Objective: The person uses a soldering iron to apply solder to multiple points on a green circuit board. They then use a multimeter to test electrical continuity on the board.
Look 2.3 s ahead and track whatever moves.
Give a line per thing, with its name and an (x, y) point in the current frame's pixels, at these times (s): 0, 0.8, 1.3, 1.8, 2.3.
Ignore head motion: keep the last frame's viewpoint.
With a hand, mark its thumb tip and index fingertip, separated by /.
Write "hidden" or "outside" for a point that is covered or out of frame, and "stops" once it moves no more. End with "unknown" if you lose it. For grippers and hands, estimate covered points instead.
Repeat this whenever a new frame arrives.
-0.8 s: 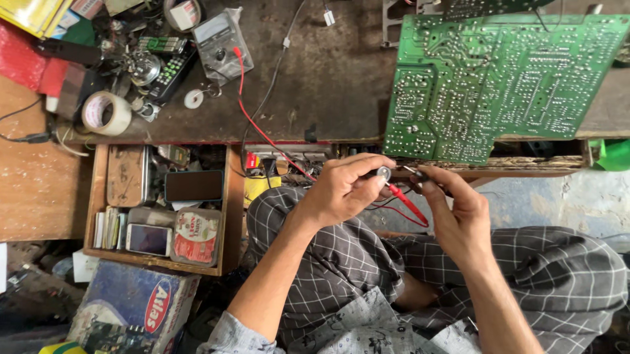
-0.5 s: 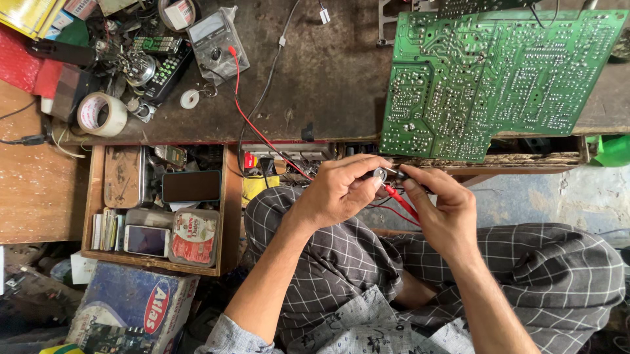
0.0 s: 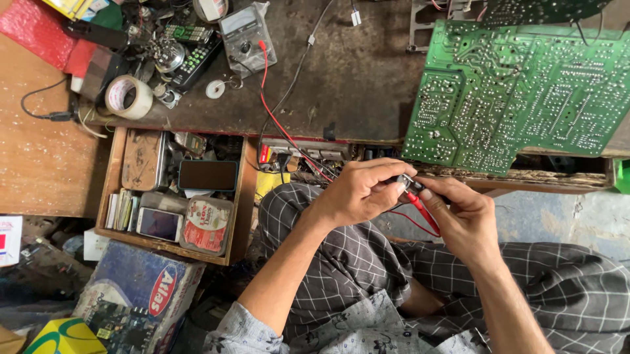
small cylindrical capacitor: (402, 181) (404, 179) (390, 171) (398, 177) (393, 182)
red multimeter probe: (420, 207) (421, 206) (442, 184) (439, 182) (436, 191)
black multimeter probe: (424, 190) (425, 188) (416, 202) (413, 197) (418, 212)
left hand: (400, 185)/(411, 170) (401, 184)/(412, 169) (384, 191)/(400, 161) (392, 185)/(405, 167) (388, 187)/(401, 171)
right hand: (423, 194)/(419, 179) (428, 196)/(423, 183) (420, 218)/(415, 204) (415, 201)/(415, 188) (430, 194)/(430, 175)

